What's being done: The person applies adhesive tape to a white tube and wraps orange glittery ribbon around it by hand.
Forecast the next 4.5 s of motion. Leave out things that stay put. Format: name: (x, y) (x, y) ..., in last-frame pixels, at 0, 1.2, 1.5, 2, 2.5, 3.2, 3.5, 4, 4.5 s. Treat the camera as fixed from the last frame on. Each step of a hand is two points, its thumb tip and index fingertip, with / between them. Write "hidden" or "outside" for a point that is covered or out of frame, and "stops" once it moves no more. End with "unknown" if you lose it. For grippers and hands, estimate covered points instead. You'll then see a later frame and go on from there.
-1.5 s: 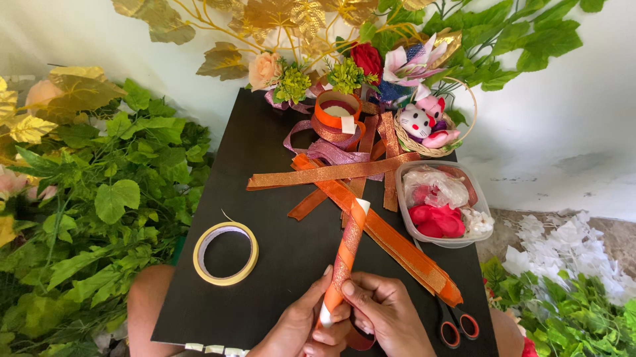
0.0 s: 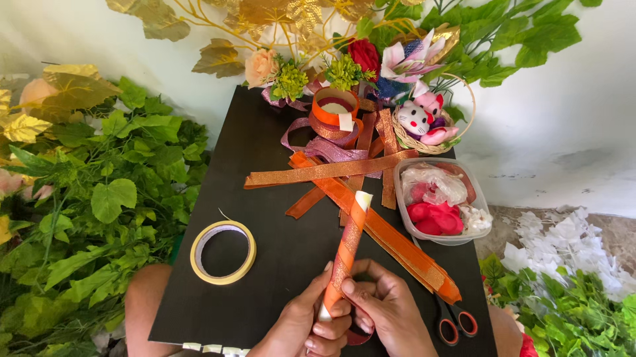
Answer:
white tube wrapped in orange ribbon: (341, 266) (334, 262) (340, 262) (344, 264) (344, 259) (339, 257) (344, 260) (346, 266) (338, 252)
orange glittery ribbon: (344, 288) (340, 282) (342, 283) (345, 283) (343, 271) (339, 277) (341, 278) (345, 275) (337, 265)
left hand: (332, 261)/(333, 314) (323, 259)/(327, 308) (328, 262)/(331, 316) (334, 263)/(337, 317) (333, 262)/(337, 310) (326, 261)/(327, 310) (331, 267)/(331, 315) (334, 265)/(349, 316) (325, 259)/(333, 306)
right hand: (345, 284)/(344, 285) (342, 280)/(348, 297) (345, 284)/(352, 299) (348, 284)/(333, 289) (341, 275)/(340, 294) (343, 283)/(348, 299) (345, 287)/(351, 296) (348, 285)/(334, 283) (340, 276)/(345, 294)

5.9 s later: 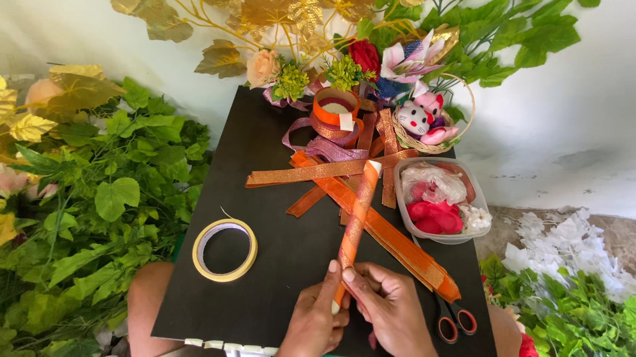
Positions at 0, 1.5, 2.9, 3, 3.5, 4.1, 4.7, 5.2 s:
white tube wrapped in orange ribbon: (350, 248) (351, 248) (347, 253) (352, 250) (350, 244) (347, 239) (354, 240) (330, 238)
orange glittery ribbon: (348, 258) (348, 261) (343, 269) (349, 263) (347, 256) (346, 251) (352, 251) (330, 242)
left hand: (335, 258)/(342, 306) (329, 261)/(346, 317) (332, 262)/(342, 317) (331, 263)/(352, 318) (331, 266)/(341, 312) (326, 261)/(344, 315) (330, 260)/(355, 309) (345, 256)/(317, 282)
right hand: (346, 275)/(337, 282) (346, 278)/(336, 283) (347, 287)/(333, 291) (351, 284)/(338, 288) (345, 277)/(336, 283) (345, 283)/(353, 298) (353, 283)/(340, 283) (337, 289)/(342, 297)

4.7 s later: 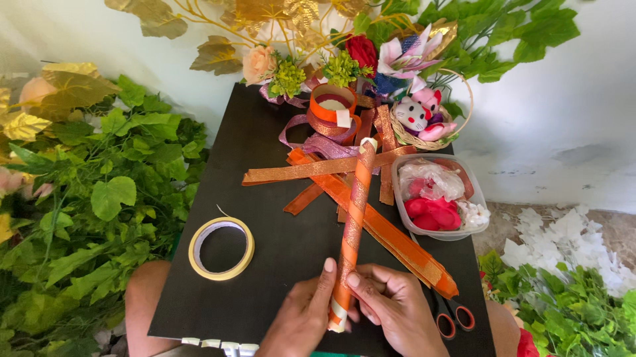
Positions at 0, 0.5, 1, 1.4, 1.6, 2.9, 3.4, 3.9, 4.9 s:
white tube wrapped in orange ribbon: (352, 236) (328, 234) (324, 238) (324, 241) (326, 243) (311, 247) (311, 249) (306, 250) (306, 256)
orange glittery ribbon: (350, 248) (328, 238) (324, 240) (325, 244) (326, 245) (312, 248) (311, 249) (308, 252) (307, 256)
left hand: (327, 257)/(353, 305) (343, 253)/(315, 279) (341, 252)/(325, 279) (338, 254)/(336, 277) (337, 253)/(345, 269) (339, 251)/(343, 282) (344, 256)/(343, 277) (340, 263)/(333, 281) (346, 268)/(344, 275)
right hand: (350, 279)/(338, 280) (335, 286)/(340, 294) (344, 286)/(348, 299) (350, 287)/(350, 298) (351, 287)/(354, 299) (356, 284)/(356, 295) (357, 287)/(355, 290) (359, 285)/(360, 296) (362, 288)/(360, 291)

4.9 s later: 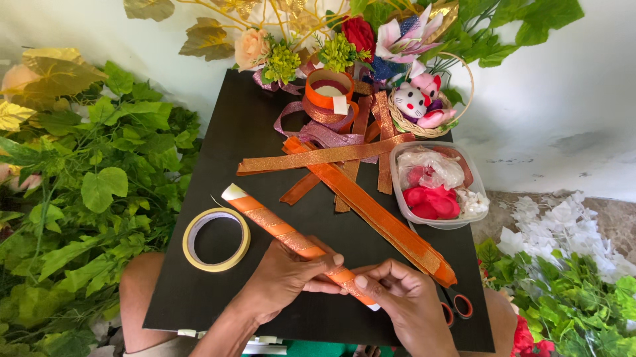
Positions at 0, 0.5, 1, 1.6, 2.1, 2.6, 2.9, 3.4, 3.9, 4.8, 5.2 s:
white tube wrapped in orange ribbon: (302, 247) (296, 249) (293, 245) (268, 278) (262, 284) (245, 287) (236, 288) stops
orange glittery ribbon: (303, 248) (297, 249) (293, 245) (268, 278) (262, 284) (245, 287) (236, 288) stops
left hand: (344, 259)/(341, 267) (340, 272)/(341, 266) (347, 304)/(313, 304) (337, 302)/(314, 300) (335, 295)/(285, 309) (312, 288)/(263, 295) (302, 289)/(255, 295) (301, 290)/(258, 299) (302, 288)/(266, 306) (302, 286)/(257, 296) (302, 287)/(258, 294)
right hand: (359, 279)/(357, 282) (354, 282)/(344, 288) (352, 279)/(348, 282) (331, 293)/(327, 289) (327, 292)/(326, 294) outside/(316, 350) (278, 348)/(278, 348) (279, 338)/(274, 351) unknown

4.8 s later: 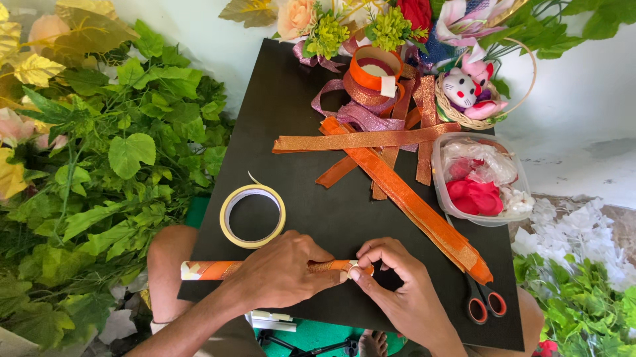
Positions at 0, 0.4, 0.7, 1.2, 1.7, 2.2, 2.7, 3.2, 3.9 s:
white tube wrapped in orange ribbon: (277, 269) (277, 269) (277, 269) (277, 269) (279, 270) (279, 269) (276, 269) (329, 264) (343, 272)
orange glittery ribbon: (277, 269) (277, 269) (277, 269) (277, 269) (279, 270) (279, 269) (276, 269) (329, 264) (343, 272)
small piece of tape: (354, 265) (354, 263) (355, 263) (354, 263) (354, 264) (356, 262) (354, 250) (345, 222) (358, 230)
left hand: (343, 270)/(299, 276) (342, 270)/(299, 274) (339, 269)/(301, 278) (344, 266)/(298, 269) (342, 270)/(307, 285) (350, 269)/(330, 279) (353, 251)/(331, 270) (340, 222)/(354, 249) (356, 226)/(379, 249)
right hand: (353, 272)/(359, 274) (353, 270)/(358, 271) (354, 268)/(360, 260) (354, 269)/(348, 257) (354, 277)/(347, 250) (354, 272)/(348, 235) (356, 254)/(350, 225) (369, 118)/(375, 111) (376, 113)/(375, 105)

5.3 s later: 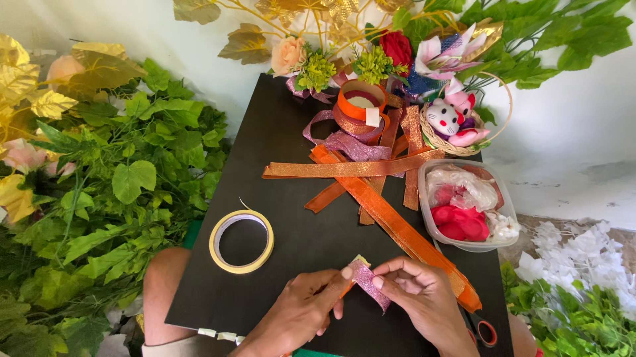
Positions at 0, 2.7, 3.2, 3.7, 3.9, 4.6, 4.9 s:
white tube wrapped in orange ribbon: (303, 332) (213, 323) (209, 325) (235, 330) (235, 330) stops
orange glittery ribbon: hidden (213, 323) (209, 325) (235, 330) (236, 330) stops
pink glittery ribbon: (371, 285) (305, 285) (307, 293) (340, 325) (339, 327) stops
small piece of tape: hidden hidden hidden (349, 327) (343, 320) (341, 314) (342, 312)
left hand: (357, 265)/(334, 315) (300, 284)/(259, 315) (303, 292)/(263, 322) (340, 318)/(289, 342) stops
right hand: (374, 282)/(372, 281) (279, 342)/outside unknown

